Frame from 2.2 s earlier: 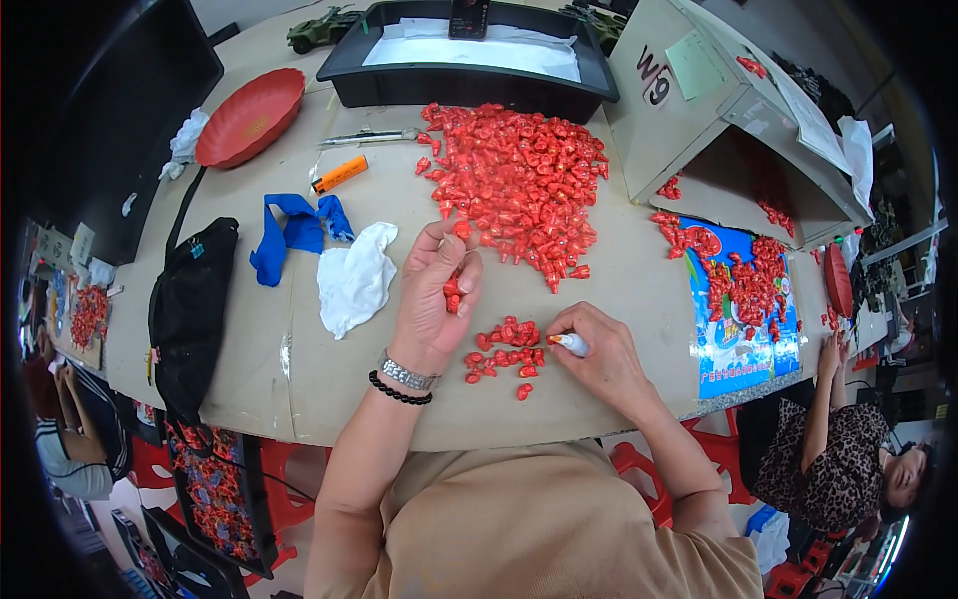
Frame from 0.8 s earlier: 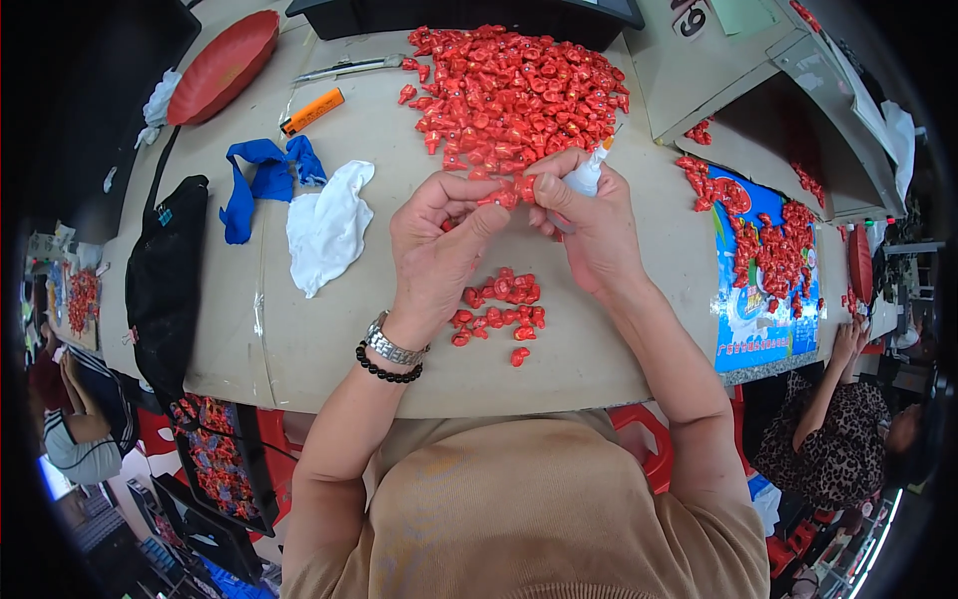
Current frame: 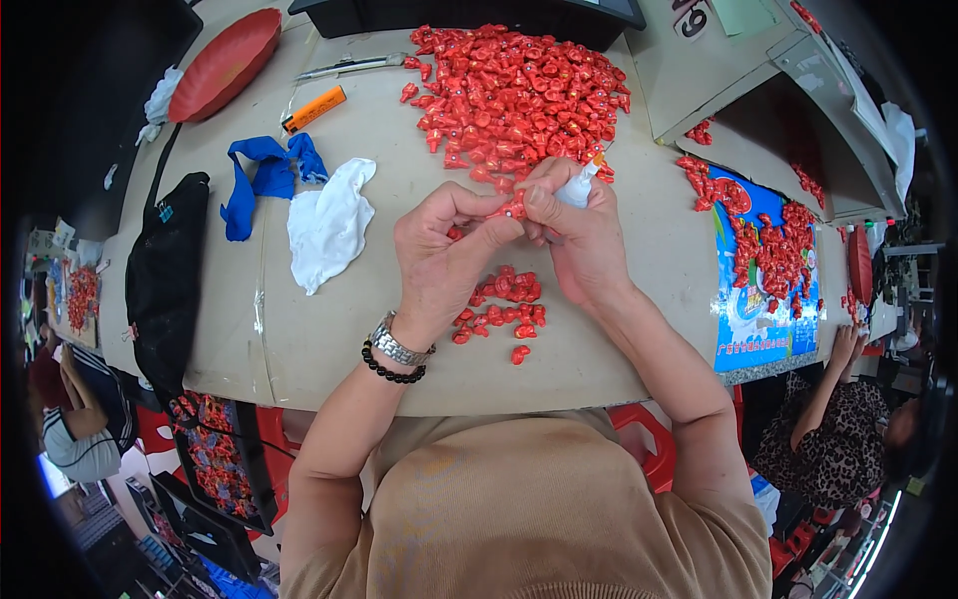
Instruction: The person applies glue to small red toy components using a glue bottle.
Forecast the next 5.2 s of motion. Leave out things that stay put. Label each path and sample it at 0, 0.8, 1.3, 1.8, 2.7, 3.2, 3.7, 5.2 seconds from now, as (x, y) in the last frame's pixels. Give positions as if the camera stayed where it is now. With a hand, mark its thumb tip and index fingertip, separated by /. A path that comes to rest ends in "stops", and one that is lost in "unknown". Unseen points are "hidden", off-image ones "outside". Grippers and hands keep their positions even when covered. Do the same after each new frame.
small white glue bottle: (578, 187) (573, 200) (571, 200) (571, 201) (578, 205) (571, 217) (572, 218) (604, 174)
left hand: (513, 223)/(501, 208) (519, 236)/(503, 220) (514, 229)/(503, 219) (514, 229)/(505, 219) (477, 189)/(484, 213) (481, 198)/(479, 221) (481, 201)/(476, 224) (467, 174)/(484, 177)
right hand: (527, 190)/(544, 197) (528, 202)/(537, 212) (526, 202)/(536, 212) (528, 199)/(536, 211) (521, 200)/(522, 184) (517, 206)/(517, 196) (517, 205)/(518, 196) (582, 200)/(582, 147)

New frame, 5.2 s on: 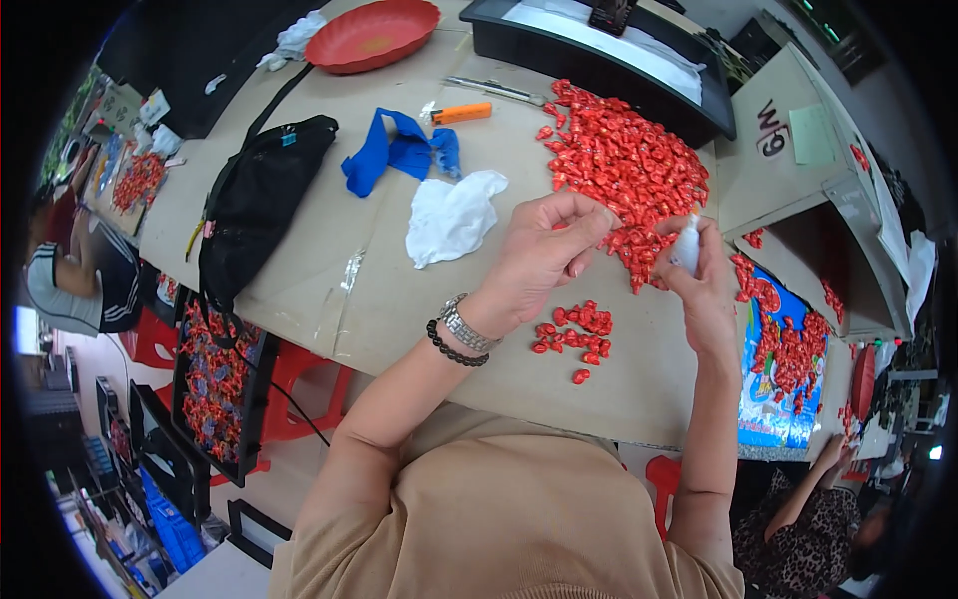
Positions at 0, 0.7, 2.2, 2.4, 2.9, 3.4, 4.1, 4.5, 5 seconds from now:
small white glue bottle: (686, 249) (552, 210) (497, 205) (501, 213) (494, 211) (577, 227) (677, 228) (682, 237) (702, 271)
blue cloth: (386, 150) (404, 140) (443, 184) (446, 183) (441, 182) (382, 159) (423, 153) stops
small red toy part: hidden hidden hidden hidden hidden hidden (497, 173) (581, 197) (600, 240)
left hand: (605, 217)/(612, 223) (403, 135)/(370, 137) (429, 146)/(435, 138) (435, 154)/(435, 145) (423, 145)/(426, 146) (370, 129)/(368, 130) (500, 177)/(504, 140) (563, 188)/(585, 193) (583, 229)/(600, 234)
right hand: (665, 264)/(675, 224) (540, 227)/(534, 199) (493, 226)/(491, 182) (493, 234)/(491, 189) (493, 239)/(488, 198) (563, 244)/(559, 216) (663, 237)/(665, 196) (672, 247)/(689, 225) (711, 272)/(716, 257)

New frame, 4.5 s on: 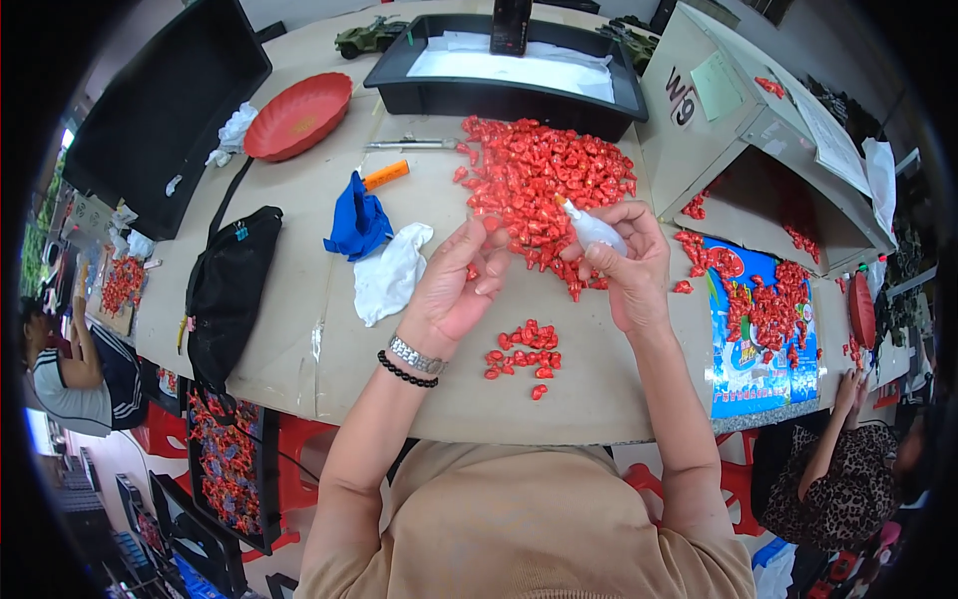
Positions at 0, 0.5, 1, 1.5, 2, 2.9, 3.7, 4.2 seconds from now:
small white glue bottle: (596, 232) (620, 258) (596, 274) (591, 275) (587, 275) (590, 274) (592, 272) (602, 274)
small red toy part: (493, 223) (519, 258) (522, 268) (523, 270) (523, 270) (521, 267) stops
left hand: (473, 220)/(496, 219) (499, 252)/(518, 253) (502, 257)/(526, 265) (497, 258)/(533, 265) (498, 259)/(533, 266) (498, 259)/(527, 266) (507, 265)/(521, 257) (510, 262)/(518, 253)
right hand: (585, 244)/(602, 218) (629, 257)/(633, 241) (596, 280)/(605, 265) unknown

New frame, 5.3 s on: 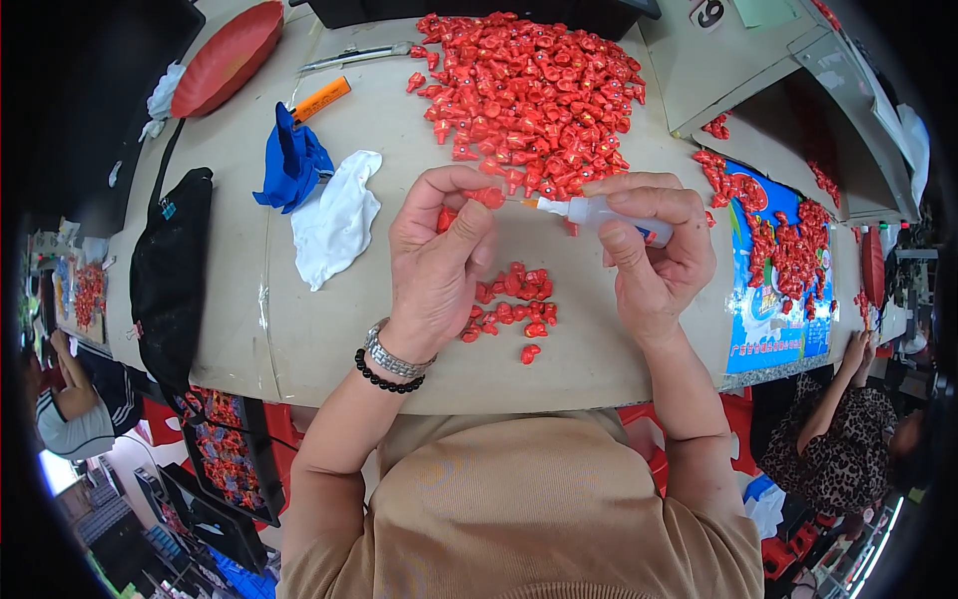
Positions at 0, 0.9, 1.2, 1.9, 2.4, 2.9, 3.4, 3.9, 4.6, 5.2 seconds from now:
right hand: (605, 221)/(621, 204) (615, 195)/(620, 180) (613, 193)/(619, 179) (617, 195)/(627, 178) (615, 200)/(623, 184) (612, 200)/(622, 182) (616, 196)/(627, 182) (616, 196)/(628, 181) (617, 195)/(628, 181) (608, 205)/(617, 188)

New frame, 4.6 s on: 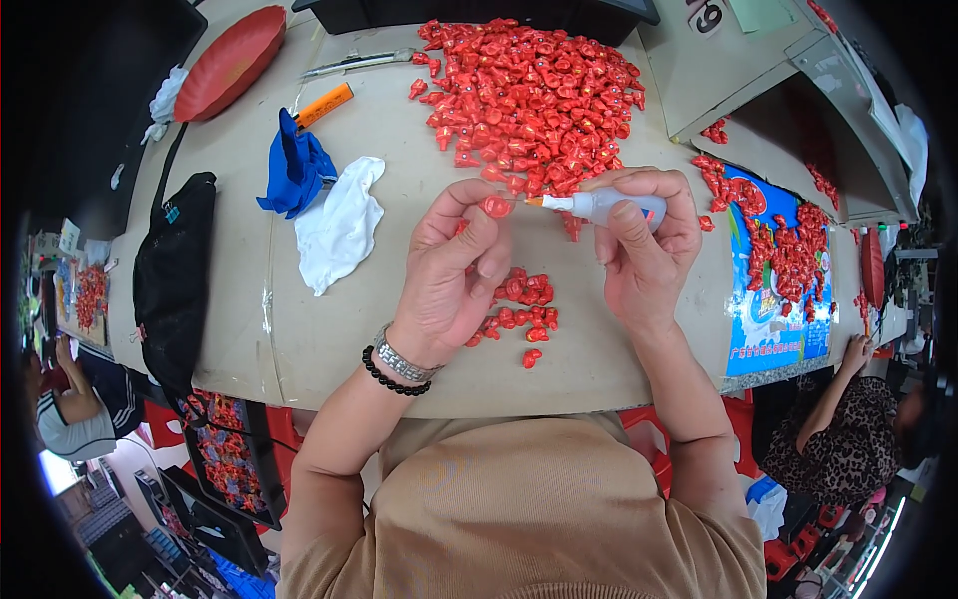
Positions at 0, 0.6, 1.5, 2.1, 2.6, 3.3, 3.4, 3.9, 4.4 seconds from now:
small white glue bottle: (612, 208) (602, 215) (600, 214) (601, 212) (646, 174) (579, 366) (571, 339) (522, 331) (538, 277)
small red toy part: hidden (495, 205) (498, 207) (498, 208) (473, 182) (431, 156) (419, 150) (371, 154) (376, 144)
right hand: (617, 201)/(628, 187) (609, 211)/(617, 194) (606, 210)/(612, 191) (607, 208)/(615, 191) (623, 194)/(641, 146) (541, 397)/(529, 370) (533, 370)/(515, 339) (489, 364)/(485, 350) (496, 291)/(495, 280)

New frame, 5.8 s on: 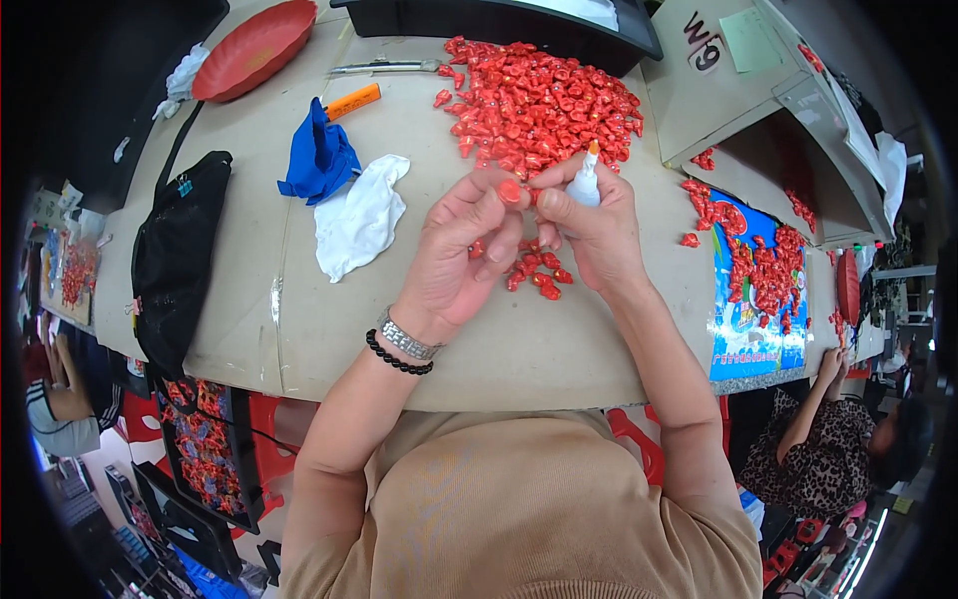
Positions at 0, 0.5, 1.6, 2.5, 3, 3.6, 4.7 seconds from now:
small white glue bottle: (584, 183) (607, 192) (602, 204) (587, 221) (587, 225) (586, 226) (652, 193)
small red toy part: (509, 192) (522, 202) (529, 223) (526, 235) (527, 237) (527, 239) hidden
small red toy part: (534, 196) (555, 200) (548, 222) (540, 230) (539, 231) (539, 232) hidden
left hand: (490, 193)/(509, 183) (505, 205)/(518, 194) (527, 226)/(527, 215) (520, 236)/(522, 229) (524, 240)/(520, 232) (524, 242)/(519, 236) (547, 213)/(548, 188)
right hand: (540, 194)/(544, 178) (558, 200)/(559, 188) (550, 219)/(566, 212) (538, 225)/(555, 222) (540, 229)/(555, 230) (539, 230)/(555, 231) (604, 191)/(619, 187)

